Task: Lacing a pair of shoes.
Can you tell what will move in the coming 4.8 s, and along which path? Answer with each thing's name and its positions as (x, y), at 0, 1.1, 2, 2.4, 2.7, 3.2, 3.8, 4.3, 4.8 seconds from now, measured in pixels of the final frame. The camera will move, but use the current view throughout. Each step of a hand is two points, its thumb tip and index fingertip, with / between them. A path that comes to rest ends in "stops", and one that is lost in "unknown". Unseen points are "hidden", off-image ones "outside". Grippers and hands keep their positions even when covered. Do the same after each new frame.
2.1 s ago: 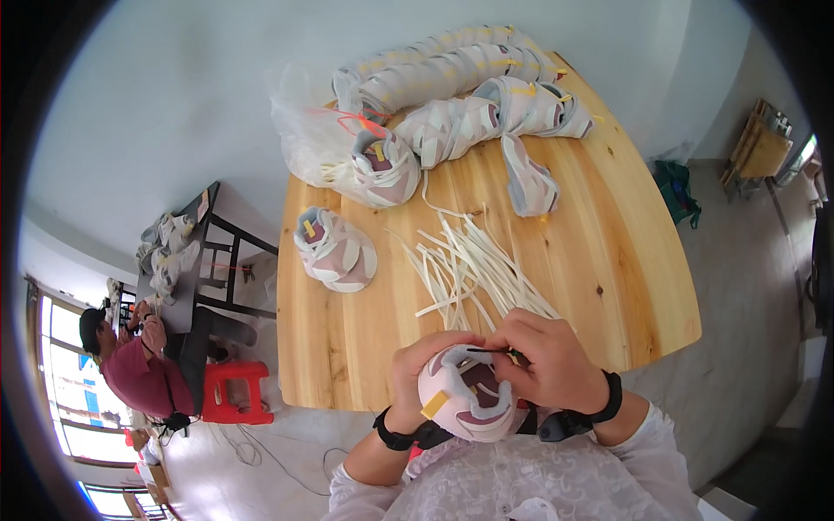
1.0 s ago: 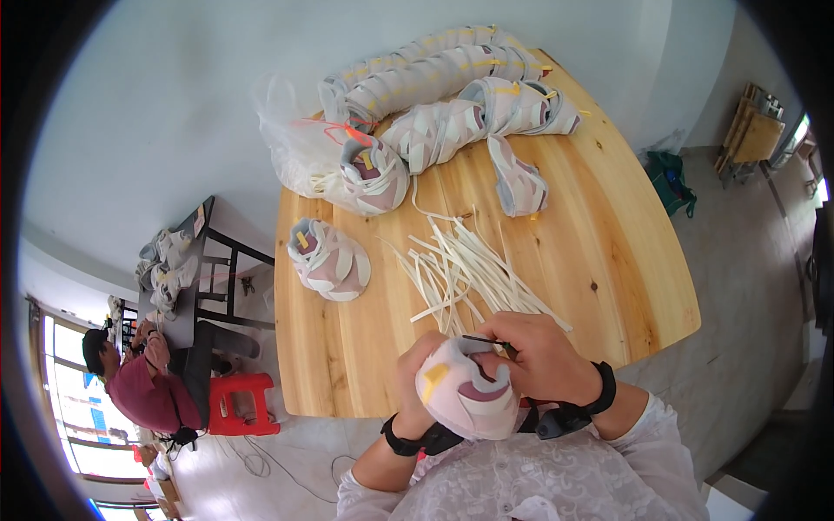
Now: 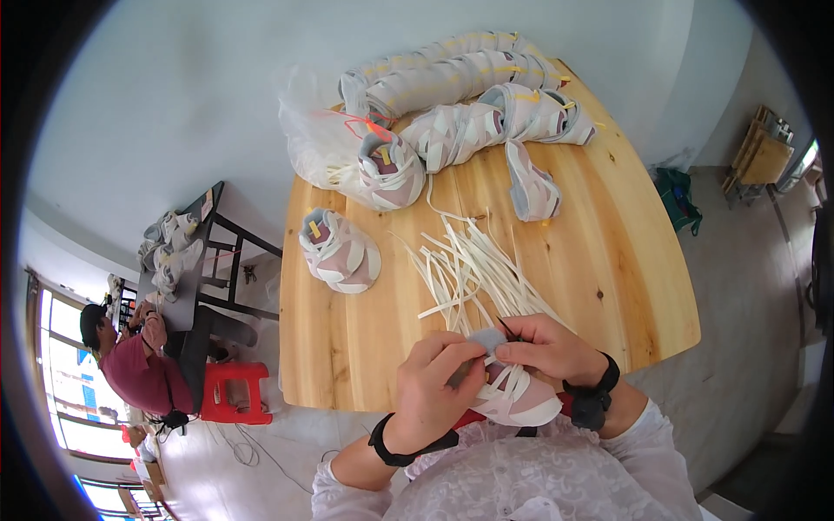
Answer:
pink and white shoe upper: (511, 387) (500, 357) (493, 346) (490, 329) (500, 318) (499, 330) (483, 353) (483, 360) (476, 373)
thin black lacing tool with green handle: (507, 330) (498, 337) (521, 318) (518, 351) (514, 378) hidden hidden hidden (536, 376)
left hand: (474, 361)/(477, 352) (479, 342)/(482, 333) (469, 325)/(475, 309) (453, 326)/(461, 312) (476, 374)/(483, 373) (441, 342)/(453, 327) (496, 393)/(495, 346) (498, 405)/(491, 343) (495, 422)/(495, 358)
right hand: (494, 351)/(485, 354) (501, 343)/(512, 329) (508, 339)/(516, 310) (503, 365)/(499, 351) (521, 362)/(513, 356) (522, 366)/(509, 362) (523, 364)/(518, 356) (518, 374)/(510, 359) (510, 399)/(491, 380)

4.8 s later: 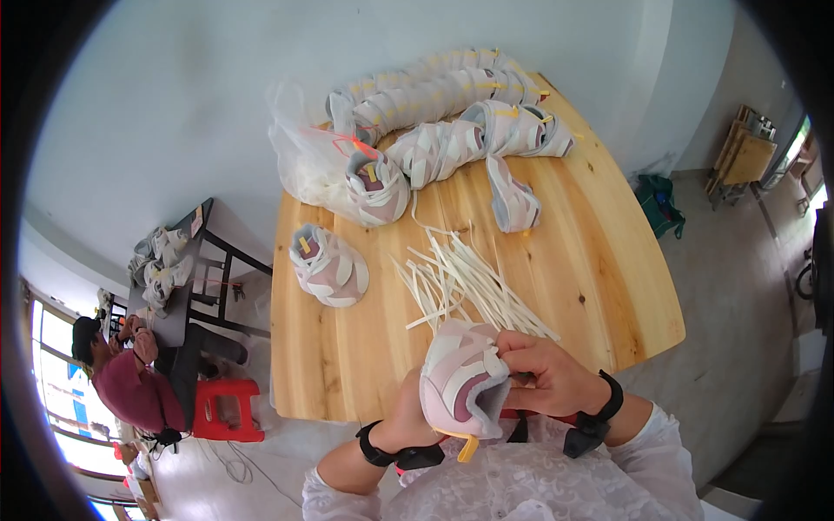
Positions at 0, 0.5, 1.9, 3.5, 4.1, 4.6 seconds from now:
pink and white shoe upper: (463, 378) (482, 297) (447, 334) (435, 325) (430, 321) (438, 321)
thin black lacing tool with green handle: (521, 378) (514, 335) (501, 317) (476, 334) (469, 349) (474, 318)
left hand: (484, 425)/(481, 362) (425, 343)/(424, 305) (450, 375)/(410, 308) (422, 347)/(432, 320) (427, 346)/(429, 319) (432, 347)/(433, 319)
right hand: (497, 402)/(477, 383) (485, 324)/(500, 299) (459, 337)/(481, 287) (453, 350)/(448, 319) (458, 343)/(448, 335) (466, 330)/(464, 323)

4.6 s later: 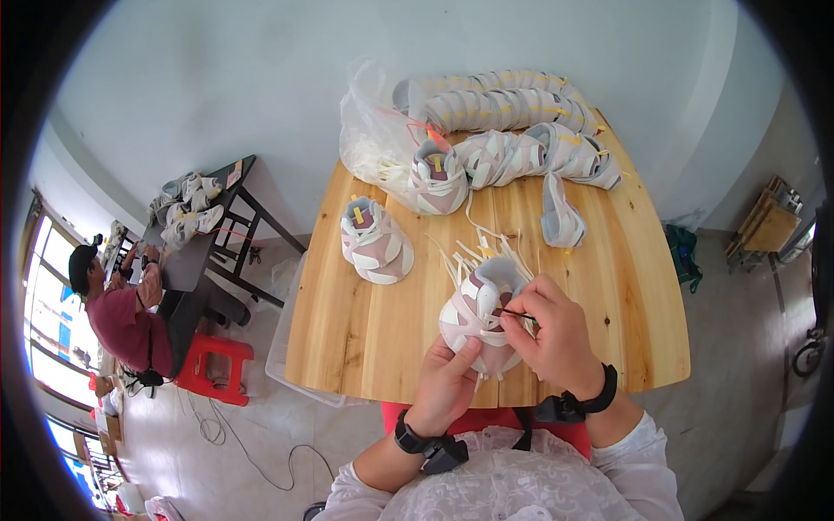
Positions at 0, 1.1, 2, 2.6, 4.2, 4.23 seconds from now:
thin black lacing tool with green handle: (519, 314) (521, 309) (505, 324) (500, 307) (514, 311) (514, 310)
left hand: (471, 337)/(474, 311) (459, 332)/(460, 306) (466, 335)/(465, 309) (490, 341)/(475, 313) (497, 348)/(482, 318) (498, 349)/(483, 318)

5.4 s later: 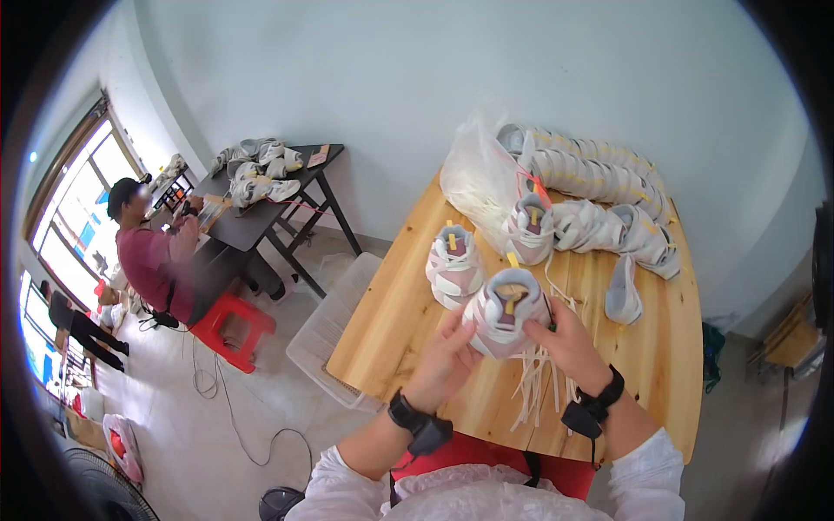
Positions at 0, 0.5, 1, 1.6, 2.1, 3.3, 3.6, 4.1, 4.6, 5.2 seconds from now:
pink and white shoe upper: (506, 313) (455, 238) (455, 246) (457, 234) (476, 280) (462, 277) (464, 272) stops
nested pink and white shoe uppers: (453, 267) (453, 267) (453, 267) (466, 277) (442, 304) (441, 295) (450, 289) (440, 296) stops
pink and white shoe upper: (623, 293) (623, 293) (623, 293) (623, 293) (623, 293) (623, 293) (623, 293) (623, 293) (625, 287) (546, 380)
thin black lacing tool with green handle: (550, 317) hidden hidden hidden hidden hidden hidden (660, 296) (641, 345) (611, 402)
left hand: (474, 321)/(476, 296) (439, 250)/(423, 245) (442, 255)/(426, 249) (451, 261)/(451, 258) (442, 294)/(418, 268) (447, 299)/(441, 276) (456, 281)/(452, 266) (436, 342)/(436, 323) (525, 405)/(533, 392) (531, 383)/(536, 359)
right hand: (524, 320)/(526, 298) (472, 237)/(473, 221) (472, 244)/(477, 231) (482, 253)/(473, 230) (489, 296)/(492, 289) (465, 275)/(461, 275) (475, 263)/(476, 274) (648, 308)/(644, 310) (620, 310)/(637, 297) (591, 401)/(615, 362)

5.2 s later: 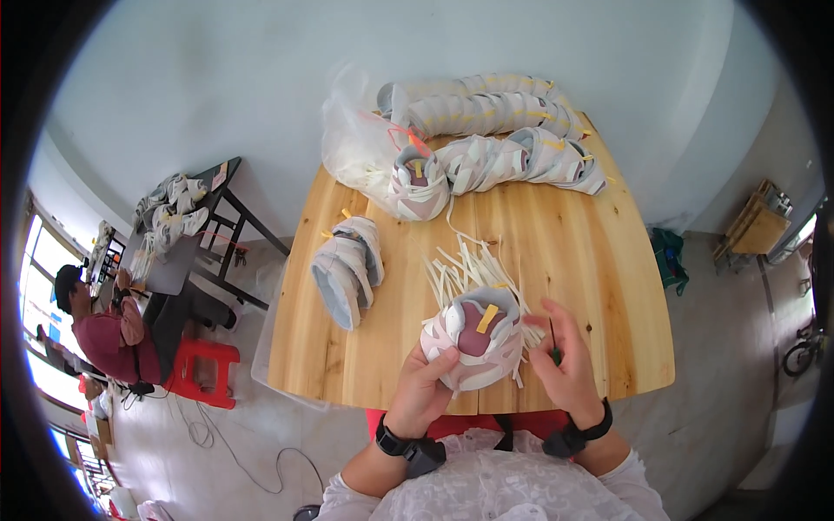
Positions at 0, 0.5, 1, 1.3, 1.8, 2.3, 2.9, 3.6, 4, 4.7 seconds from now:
pink and white shoe upper: (473, 339) (462, 369) (465, 389) (475, 384) (456, 380) (363, 358) (391, 350) (447, 334) (464, 349) (468, 347)
thin black lacing tool with green handle: (554, 346) (509, 368) (521, 374) (529, 378) (509, 376) (470, 380) (525, 310) (517, 352) (506, 345) (501, 341)
white shoelace: hidden hidden hidden hidden hidden (462, 370) (481, 302) (479, 348) stops
left hand: (454, 347)/(457, 318) (453, 387)/(470, 347) (468, 434)/(461, 357) (465, 416)/(469, 377) (483, 421)/(463, 368) (359, 370)/(350, 353) (384, 363)/(376, 339) (442, 356)/(431, 327) (464, 366)/(462, 334) (467, 359)/(463, 330)
right hand: (530, 350)/(546, 302) (485, 386)/(496, 347) (484, 405)/(505, 377) (492, 389)/(524, 372) (483, 381)/(510, 368) (480, 379)/(476, 371) (498, 299)/(498, 301) (494, 347)/(498, 344) (484, 349)/(491, 350) (482, 349)/(489, 348)

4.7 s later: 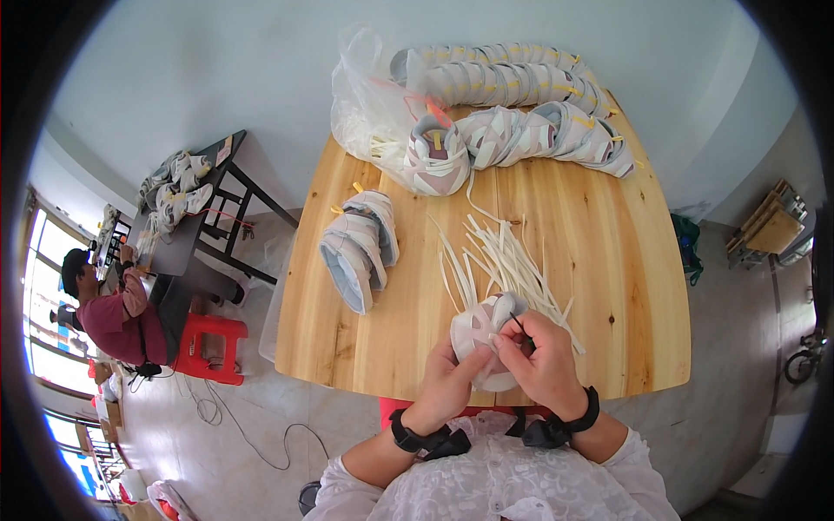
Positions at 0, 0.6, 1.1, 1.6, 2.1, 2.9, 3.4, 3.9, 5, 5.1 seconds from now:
pink and white shoe upper: (487, 337) (486, 328) (483, 335) (472, 335) (473, 336) (470, 309) (465, 307) (466, 301) (473, 293) (473, 293)
thin black lacing tool with green handle: (523, 332) (519, 339) (516, 344) (494, 351) (488, 347) hidden hidden hidden hidden hidden
white shoelace: (495, 340) (495, 345) (493, 353) (489, 349) (491, 348) (482, 350) (475, 343) (479, 336) (485, 326) (486, 325)
left hand: (486, 349)/(482, 317) (486, 352)/(481, 320) (481, 353)/(482, 330) (471, 349)/(471, 329) (472, 353)/(472, 331) (470, 343)/(473, 326) (461, 334)/(463, 315) (460, 335)/(466, 315) (469, 321)/(472, 311) (471, 319)/(473, 309)
right hand: (503, 340)/(510, 339) (500, 345)/(506, 342) (498, 352)/(505, 347) (505, 358)/(509, 355) (505, 359)/(507, 358) (495, 347)/(494, 347) (492, 357)/(491, 349) (482, 350)/(489, 352) (488, 332)/(491, 330) (491, 331)/(495, 330)

